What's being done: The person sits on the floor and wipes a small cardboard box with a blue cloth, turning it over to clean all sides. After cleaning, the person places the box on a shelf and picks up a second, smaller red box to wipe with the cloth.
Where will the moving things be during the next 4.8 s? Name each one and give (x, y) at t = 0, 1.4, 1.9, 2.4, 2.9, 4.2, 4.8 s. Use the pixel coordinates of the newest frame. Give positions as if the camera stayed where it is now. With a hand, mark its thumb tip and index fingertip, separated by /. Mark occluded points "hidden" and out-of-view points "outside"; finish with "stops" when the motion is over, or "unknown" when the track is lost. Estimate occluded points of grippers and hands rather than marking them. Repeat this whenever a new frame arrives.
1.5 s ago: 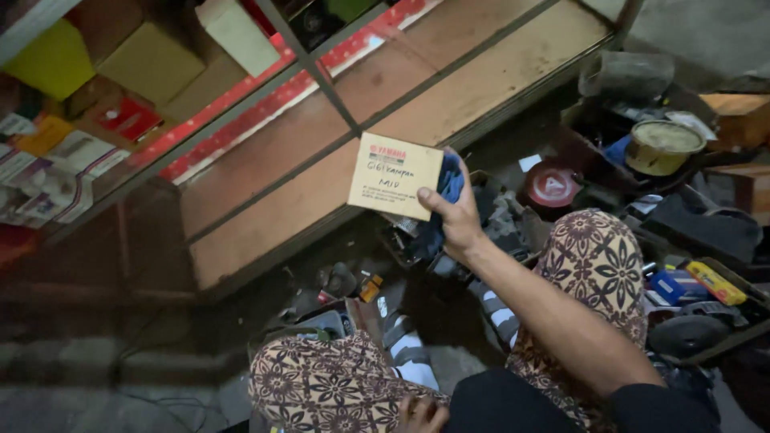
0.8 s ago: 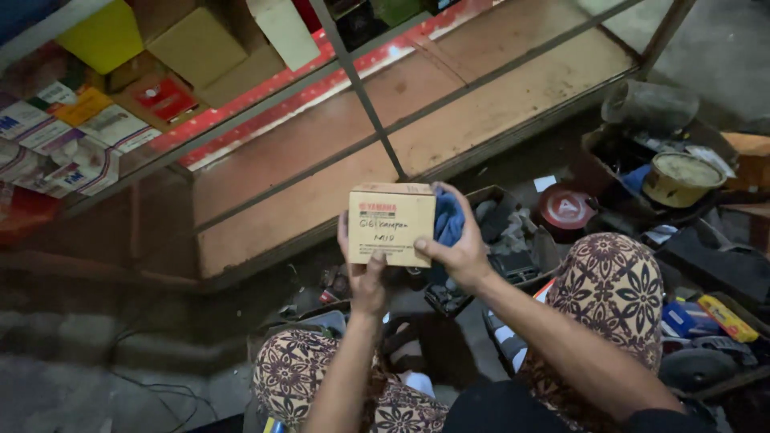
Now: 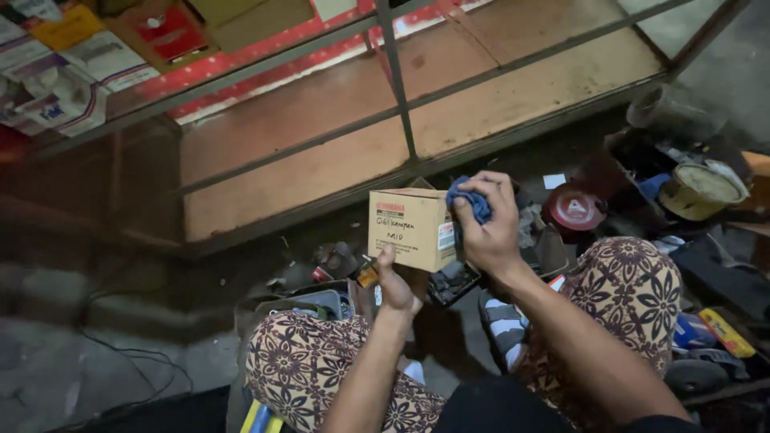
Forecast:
small Yamaha cardboard box: (411, 227) (378, 219) (393, 218) (393, 213) (407, 218) (384, 213) (407, 222)
blue cloth: (469, 201) (434, 222) (444, 211) (423, 214) (452, 194) (407, 240) (471, 220)
left hand: (388, 247)/(407, 218) (347, 246)/(369, 214) (370, 241)/(386, 219) (380, 237)/(379, 217) (391, 240)/(380, 213) (350, 243)/(383, 210) (359, 242)/(384, 211)
right hand: (455, 205)/(462, 191) (422, 221)/(425, 211) (431, 207)/(436, 199) (414, 216)/(417, 205) (437, 191)/(442, 183) (407, 265)/(403, 251) (454, 233)/(444, 174)

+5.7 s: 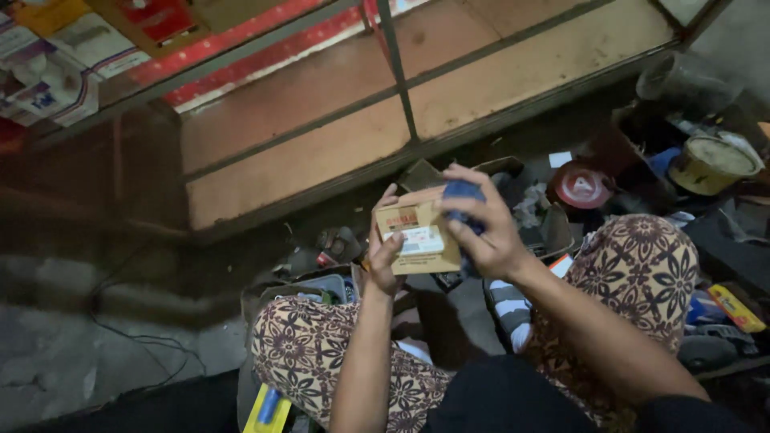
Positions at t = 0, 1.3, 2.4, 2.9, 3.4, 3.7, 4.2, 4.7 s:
small Yamaha cardboard box: (416, 233) (415, 225) (405, 244) (405, 239) (426, 228) (427, 225) (417, 219) (415, 226)
blue cloth: (463, 204) (486, 207) (447, 233) (467, 234) (480, 232) (476, 232) (503, 178) (458, 173)
left hand: (400, 236)/(396, 193) (363, 231)/(373, 196) (382, 238)/(392, 198) (356, 235)/(368, 196) (389, 230)/(377, 197) (441, 270)/(385, 193) (377, 230)/(400, 206) (377, 232)/(401, 211)
right hand: (456, 211)/(450, 189) (494, 166)/(476, 162) (446, 221)/(439, 207) (459, 194)/(442, 180) (464, 204)/(454, 178) (458, 203)/(447, 191) (532, 148)/(537, 128) (448, 196)/(444, 178)

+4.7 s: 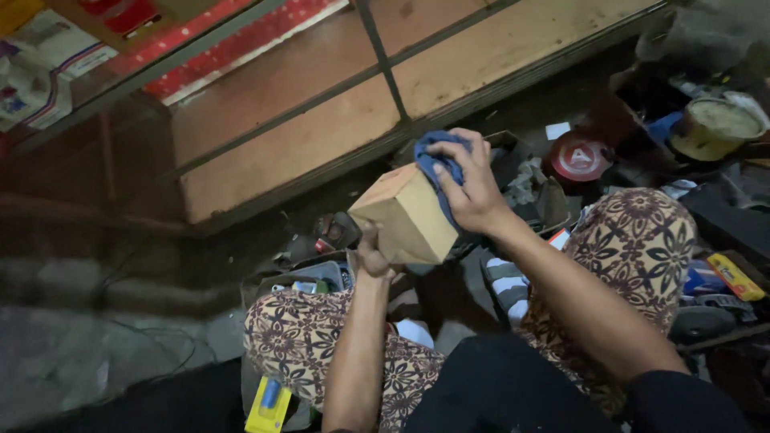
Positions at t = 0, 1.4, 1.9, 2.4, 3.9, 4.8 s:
small Yamaha cardboard box: (403, 216) (412, 200) (411, 205) (403, 203) (413, 221) (384, 211)
blue cloth: (439, 162) (450, 163) (456, 172) (496, 164) (432, 187) (402, 213)
left hand: (363, 225)/(389, 202) (340, 215)/(384, 184) (355, 223)/(391, 184) (349, 220)/(375, 180) (384, 221)/(408, 202) (369, 213)/(393, 198)
right hand: (430, 187)/(425, 168) (432, 201)/(442, 147) (447, 169)/(442, 167) (515, 133)/(519, 105) (427, 191)/(416, 157) (415, 248)/(396, 235)

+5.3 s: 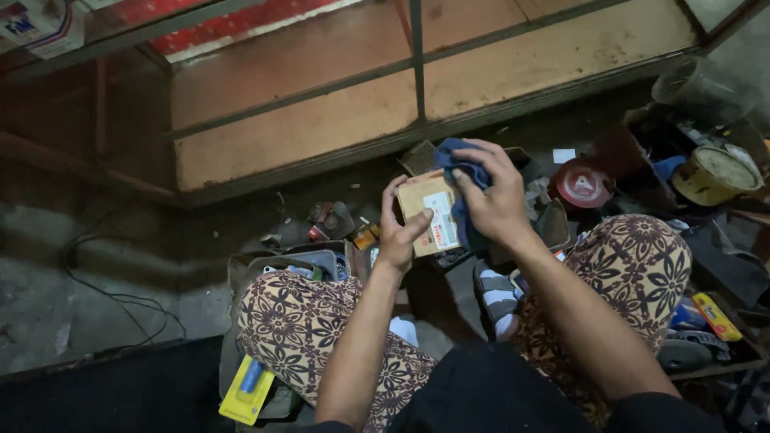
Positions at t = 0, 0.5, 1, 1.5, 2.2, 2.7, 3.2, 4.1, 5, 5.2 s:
small Yamaha cardboard box: (430, 214) (420, 208) (413, 209) (399, 195) (400, 199) (408, 215) (405, 212) (421, 190) (436, 220) (431, 221)
blue cloth: (464, 178) (481, 174) (469, 187) (450, 206) (446, 235) (460, 216) (450, 219) (454, 252) (478, 178) (478, 183)
left hand: (429, 214)/(407, 179) (389, 208)/(402, 177) (380, 210)/(408, 188) (363, 205)/(386, 182) (367, 208)/(369, 173) (386, 223)/(390, 175) (389, 219)/(383, 174) (420, 235)/(375, 170) (421, 238)/(393, 169) (415, 237)/(383, 167)
right hand: (458, 176)/(459, 155) (482, 159)/(490, 134) (454, 186)/(464, 150) (441, 221)/(442, 192) (438, 233)/(436, 210) (454, 202)/(458, 182) (441, 218)/(451, 190) (477, 184)/(455, 176) (462, 213)/(465, 166) (451, 242)/(458, 176)

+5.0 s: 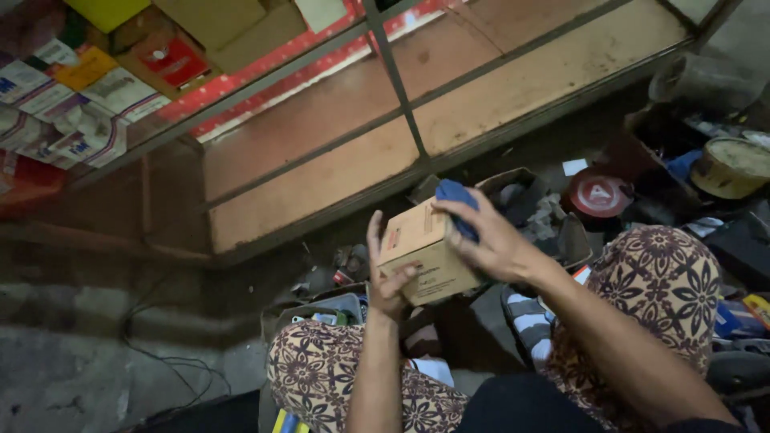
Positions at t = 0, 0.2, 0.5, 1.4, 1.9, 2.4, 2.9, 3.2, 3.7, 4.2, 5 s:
small Yamaha cardboard box: (426, 251) (421, 253) (435, 222) (396, 240) (392, 251) (389, 244) (387, 242) (401, 250) (407, 243) (407, 228) (405, 237)
blue cloth: (457, 204) (458, 210) (483, 197) (406, 226) (404, 229) (400, 223) (402, 239) (425, 208) (429, 219) (445, 208) (467, 202)
left hand: (412, 273)/(380, 210) (405, 273)/(370, 210) (392, 286)/(366, 220) (384, 261)/(391, 228) (378, 267)/(373, 216) (377, 260)/(371, 215) (369, 257)/(370, 218) (379, 260)/(379, 216) (394, 249)/(384, 217) (389, 240)/(370, 226) (385, 279)/(337, 214)
right hand: (449, 241)/(443, 196) (444, 271)/(437, 207) (456, 226)/(461, 183) (431, 242)/(422, 230) (402, 240)/(394, 201) (398, 234)/(391, 216) (402, 246)/(394, 230) (419, 226)/(413, 210) (428, 223)/(422, 211) (428, 231)/(442, 185) (465, 198)/(454, 190)

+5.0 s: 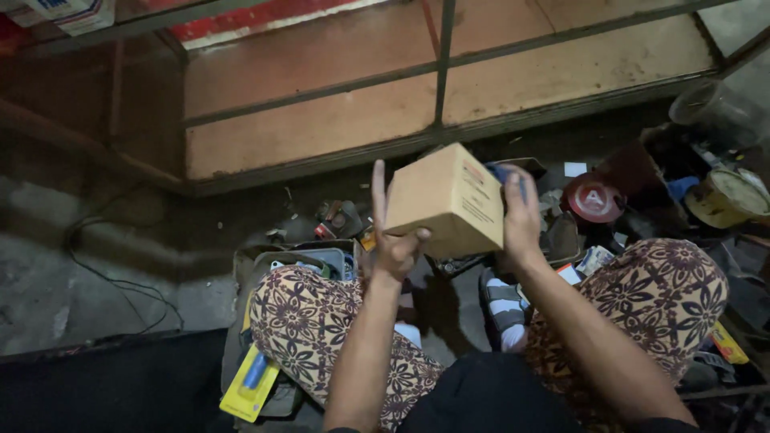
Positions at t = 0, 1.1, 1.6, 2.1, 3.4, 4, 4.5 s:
small Yamaha cardboard box: (445, 202) (457, 211) (437, 213) (440, 222) (443, 215) (438, 219) (445, 223)
blue cloth: (513, 183) (540, 177) (482, 209) (487, 196) (481, 211) (469, 224) (471, 225)
left hand: (429, 238)/(382, 160) (412, 240)/(437, 197) (394, 229)/(436, 224) (397, 232)/(424, 205) (417, 221)/(428, 192) (409, 226)/(441, 207) (413, 232)/(448, 192)
right hand: (513, 178)/(500, 168) (523, 174)/(543, 158) (486, 217)/(497, 170) (474, 210)/(492, 182) (472, 216)/(483, 194) (457, 240)/(464, 209) (459, 238)/(474, 215)

